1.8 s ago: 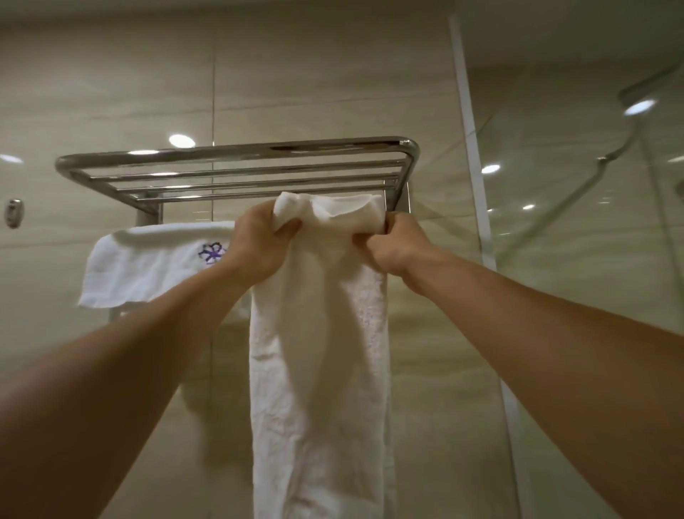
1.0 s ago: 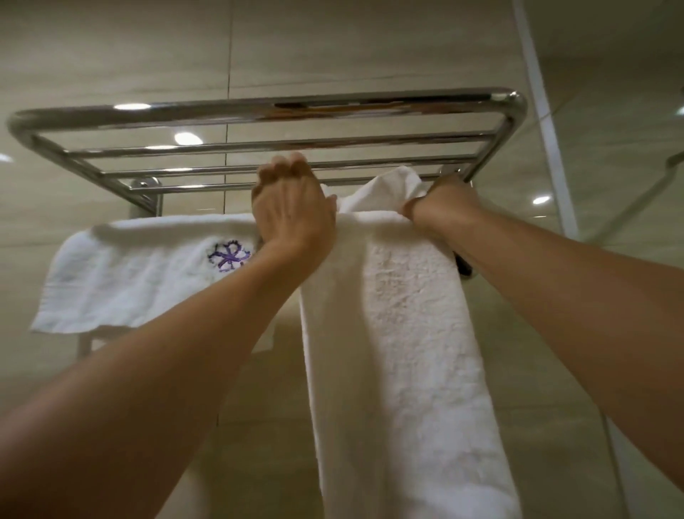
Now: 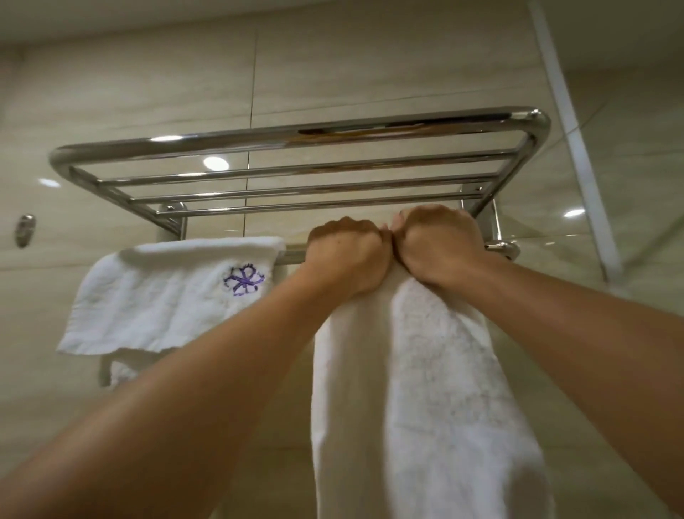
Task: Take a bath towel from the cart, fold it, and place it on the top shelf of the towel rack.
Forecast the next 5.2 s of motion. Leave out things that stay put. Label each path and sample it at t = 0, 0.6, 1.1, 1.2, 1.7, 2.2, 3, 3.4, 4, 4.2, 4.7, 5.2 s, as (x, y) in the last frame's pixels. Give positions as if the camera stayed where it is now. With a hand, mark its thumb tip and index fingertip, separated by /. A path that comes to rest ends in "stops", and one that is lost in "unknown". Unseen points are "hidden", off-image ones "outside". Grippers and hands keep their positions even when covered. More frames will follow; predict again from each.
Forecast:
plain white hand towel: (411, 391) (389, 371) (406, 367) (415, 362) (416, 363) (418, 365) (402, 303) (399, 325) (394, 337) (410, 328) (400, 310) (397, 316)
left hand: (387, 218)/(375, 246) (382, 225)/(376, 256) (391, 223)/(368, 235) (379, 206)/(349, 197) (363, 251)/(358, 284) (379, 271)/(384, 289) (325, 224)/(329, 210) (403, 227)/(401, 220) (402, 258)/(389, 225) (406, 279)/(397, 239) (327, 338)/(339, 321) (292, 376)/(277, 345)
right hand: (387, 216)/(398, 233) (433, 247)/(470, 264) (419, 273)/(417, 282) (423, 257)/(423, 268) (422, 264)/(419, 270) (432, 282)/(415, 289) (420, 237)/(420, 244) (432, 212)/(439, 220) (424, 286)/(437, 252) (445, 403)/(458, 312) (500, 359)/(529, 393) (514, 367)/(538, 384)

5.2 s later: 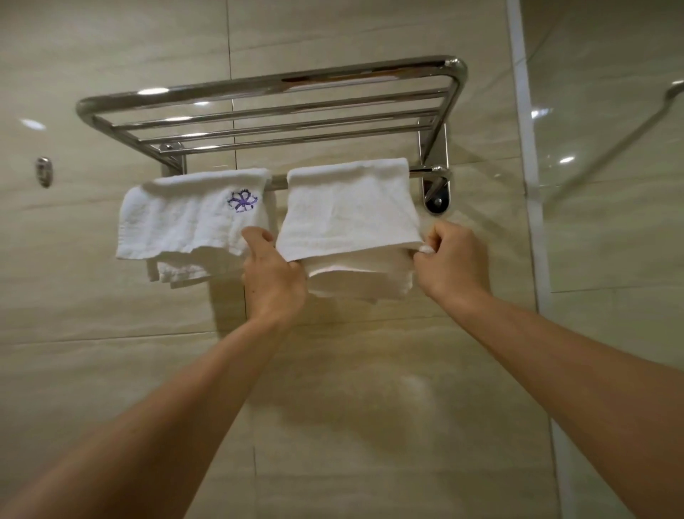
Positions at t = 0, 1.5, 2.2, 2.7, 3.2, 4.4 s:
left hand: (282, 261)/(270, 241) (345, 256)/(327, 250) (299, 334)/(302, 345) (382, 365)/(378, 334) outside/(596, 423) unknown
right hand: (425, 248)/(433, 254) (364, 256)/(395, 239) (418, 301)/(417, 297) (475, 351)/(465, 304) outside unknown

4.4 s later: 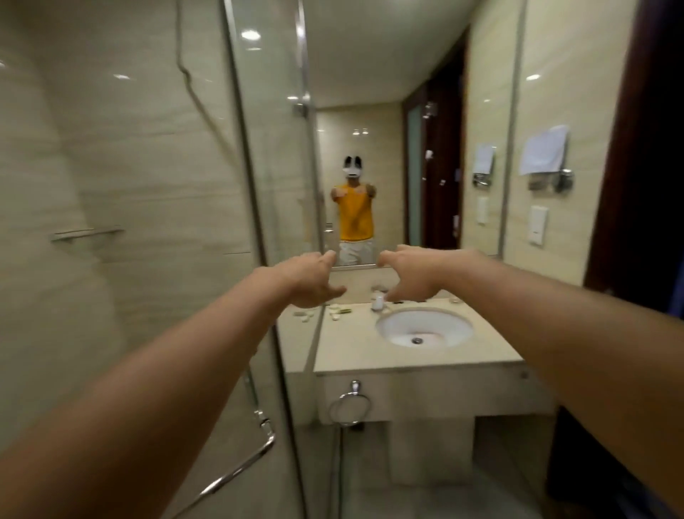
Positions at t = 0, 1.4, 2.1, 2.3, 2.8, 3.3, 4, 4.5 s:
left hand: (347, 288)/(332, 264) outside outside outside outside outside outside outside
right hand: (385, 296)/(376, 260) outside outside outside outside outside outside outside

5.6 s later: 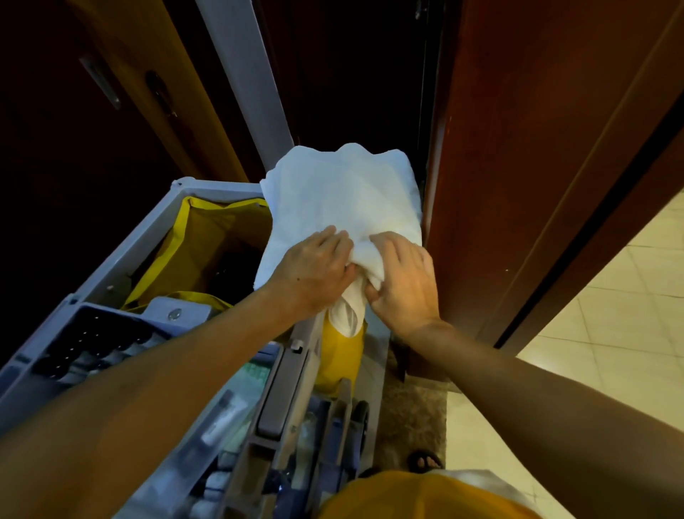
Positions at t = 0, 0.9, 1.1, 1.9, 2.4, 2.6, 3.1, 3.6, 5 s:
white bath towel with blue logo: (342, 214) (345, 190) (337, 194) (321, 167) (224, 81) (166, 91) outside outside (191, 382)
left hand: (351, 264)/(341, 248) (312, 209)/(315, 180) (291, 179)/(296, 153) (267, 137)/(271, 107) (120, 39)/outside (50, 32)/outside outside outside outside/(173, 501)
right hand: (367, 283)/(373, 241) (366, 227)/(365, 210) (364, 181)/(371, 214) (331, 162)/(335, 163) (237, 56)/(258, 53) (177, 69)/(201, 65) outside/(18, 136) outside (253, 295)/(240, 295)

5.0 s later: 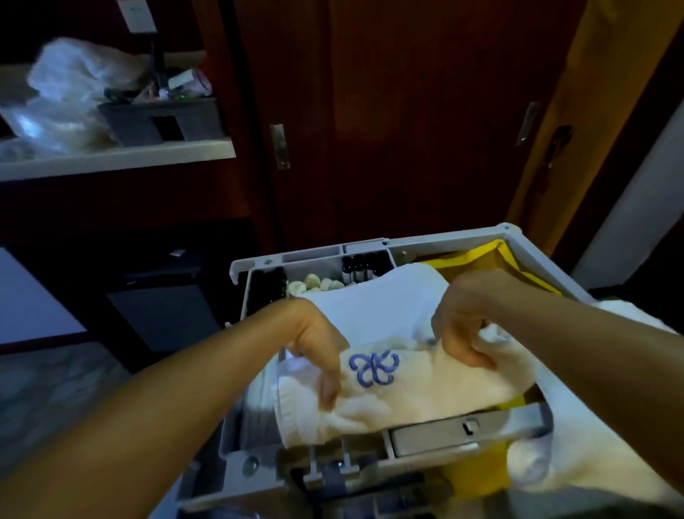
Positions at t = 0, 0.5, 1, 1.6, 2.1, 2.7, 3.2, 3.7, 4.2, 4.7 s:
white bath towel with blue logo: (390, 353) (382, 339) (358, 300) (339, 266) (351, 214) (335, 207) (329, 235) (339, 285) (353, 341) (345, 324)
left hand: (324, 404)/(329, 396) (312, 333)/(316, 323) (286, 288)/(294, 282) (284, 235)/(278, 241) (255, 176)/(259, 184) (233, 112)/(224, 128) (249, 172)/(247, 184) (269, 243)/(271, 262) (282, 333)/(292, 333) (288, 288)/(280, 291)
right hand: (490, 363)/(480, 352) (447, 306)/(418, 280) (437, 241)/(405, 264) (389, 217)/(385, 218) (377, 109)/(368, 109) (392, 112)/(394, 108) (402, 205)/(405, 199) (403, 228)/(407, 236) (410, 316)/(390, 314) (392, 267)/(405, 275)

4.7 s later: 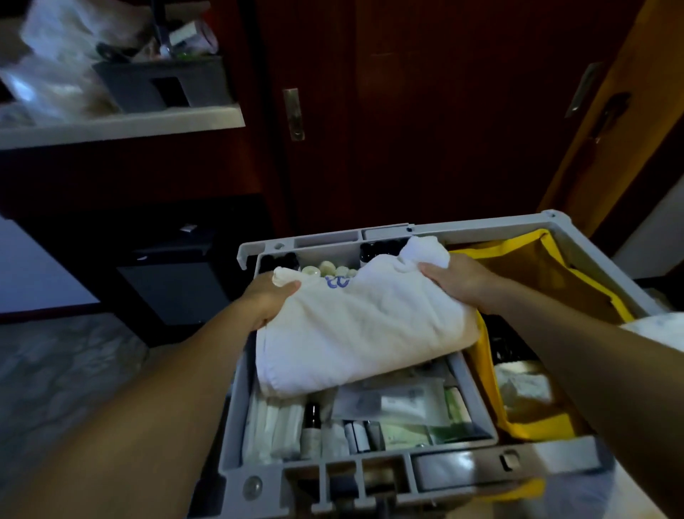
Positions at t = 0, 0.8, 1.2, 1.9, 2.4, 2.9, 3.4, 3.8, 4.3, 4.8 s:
white bath towel with blue logo: (361, 323) (363, 329) (359, 329) (369, 330) (359, 306) (349, 258) (440, 361) outside hidden hidden
left hand: (299, 279)/(290, 281) (365, 300)/(358, 281) (338, 288)/(327, 277) (355, 338)/(344, 323) (348, 364)/(319, 309) (294, 300)/(283, 256) (313, 355)/(336, 302) outside unknown
right hand: (419, 262)/(432, 270) (363, 301)/(362, 284) (373, 294)/(387, 259) (431, 367)/(394, 317) (414, 325)/(393, 280) (420, 281)/(403, 233) (546, 437)/(555, 356) unknown

